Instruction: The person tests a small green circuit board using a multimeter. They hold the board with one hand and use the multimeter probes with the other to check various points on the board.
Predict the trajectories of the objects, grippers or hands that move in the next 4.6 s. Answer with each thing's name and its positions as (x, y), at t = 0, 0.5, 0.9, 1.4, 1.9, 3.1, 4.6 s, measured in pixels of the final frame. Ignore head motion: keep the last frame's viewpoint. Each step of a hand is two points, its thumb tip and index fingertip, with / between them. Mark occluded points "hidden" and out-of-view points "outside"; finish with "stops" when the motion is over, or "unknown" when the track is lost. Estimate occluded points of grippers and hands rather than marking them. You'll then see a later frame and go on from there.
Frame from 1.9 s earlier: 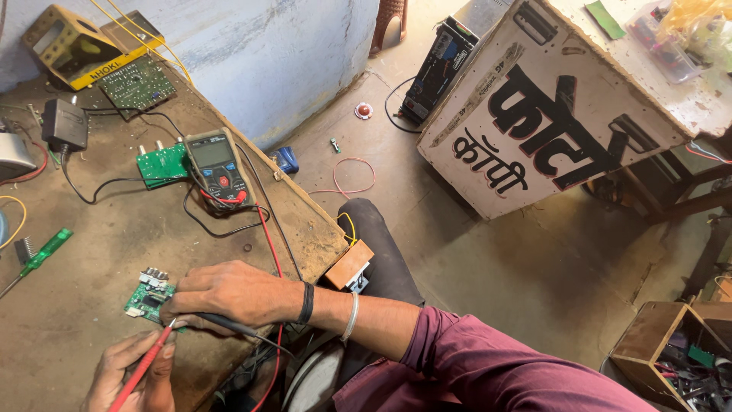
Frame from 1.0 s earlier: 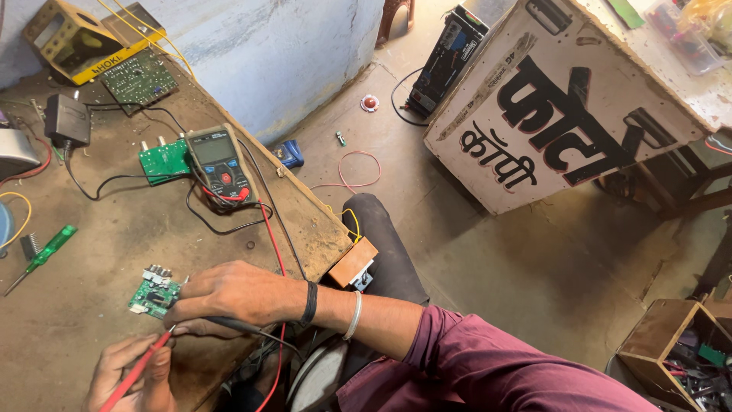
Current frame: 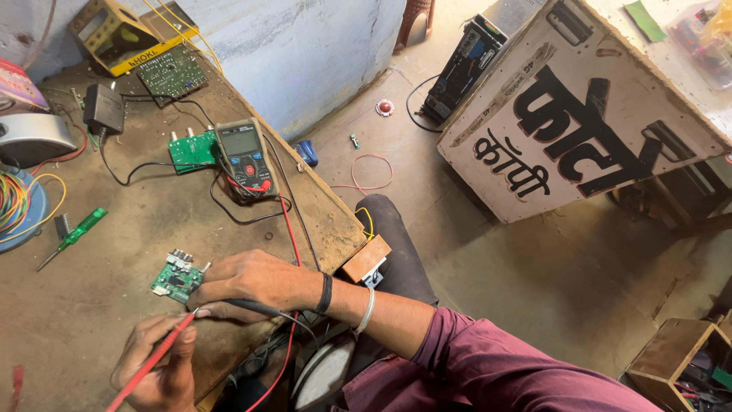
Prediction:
red multimeter probe: (153, 359) (165, 349) (162, 345) (161, 347) (160, 347) (139, 358) (145, 350)
left hand: (193, 326)/(182, 320) (200, 331)/(193, 325) (178, 340)/(175, 336) (182, 338)/(172, 329) (191, 327)/(180, 326) (185, 331)/(178, 321) (186, 323)/(182, 318)

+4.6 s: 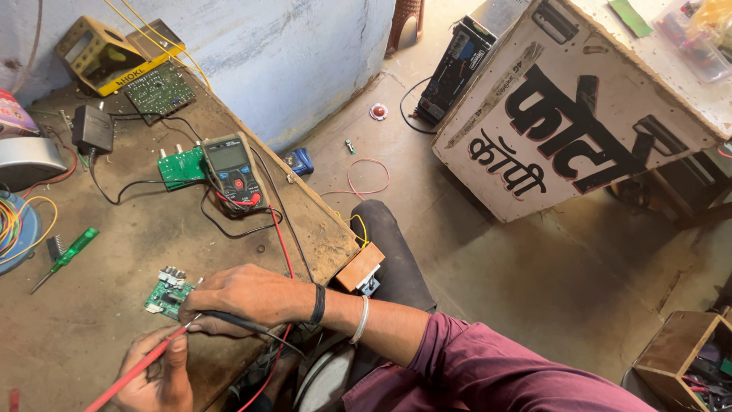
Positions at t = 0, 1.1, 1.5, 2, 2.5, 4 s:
red multimeter probe: (140, 366) (135, 367) (136, 370) (147, 362) (150, 363) (152, 356)
left hand: (181, 337)/(177, 332) (176, 348)/(182, 335) (185, 346)/(189, 337) (174, 356)/(173, 337) (178, 339)/(185, 319) (182, 335)/(178, 317)
right hand: (195, 331)/(190, 319) (201, 349)/(191, 324) (202, 354)/(192, 326) (199, 333)/(195, 318) (199, 330)/(193, 314) (199, 320)/(195, 305)

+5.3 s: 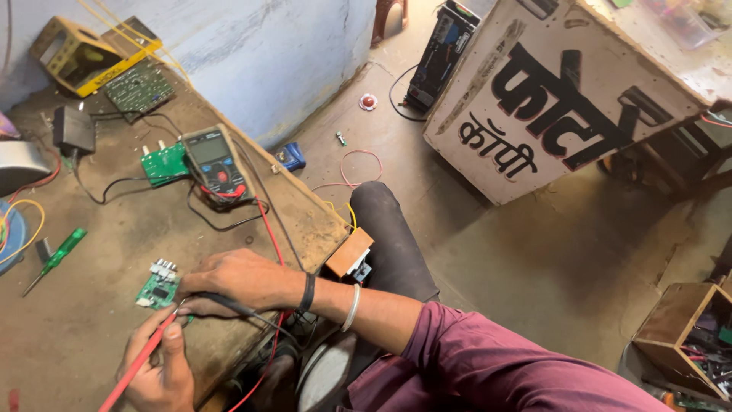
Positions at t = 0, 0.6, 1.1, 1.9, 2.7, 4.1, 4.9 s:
red multimeter probe: (142, 357) (148, 357) (143, 358) (157, 347) (158, 345) (160, 351) (149, 338)
black multimeter probe: (226, 302) (229, 310) (223, 307) (219, 313) (220, 316) (218, 321) (207, 314)
small green circuit board with connectors: (162, 290) (168, 296) (161, 299) (163, 299) (165, 305) (164, 305) (175, 297)
left hand: (176, 323)/(169, 312) (176, 333)/(168, 322) (175, 329)/(169, 316) (169, 334)/(166, 320) (182, 324)/(181, 301) (178, 342)/(171, 319) (166, 330)/(152, 317)
right hand: (187, 315)/(185, 296) (192, 323)/(191, 304) (183, 321)/(180, 297) (182, 324)/(178, 303) (188, 326)/(180, 306) (186, 323)/(172, 312) (191, 319)/(174, 300)

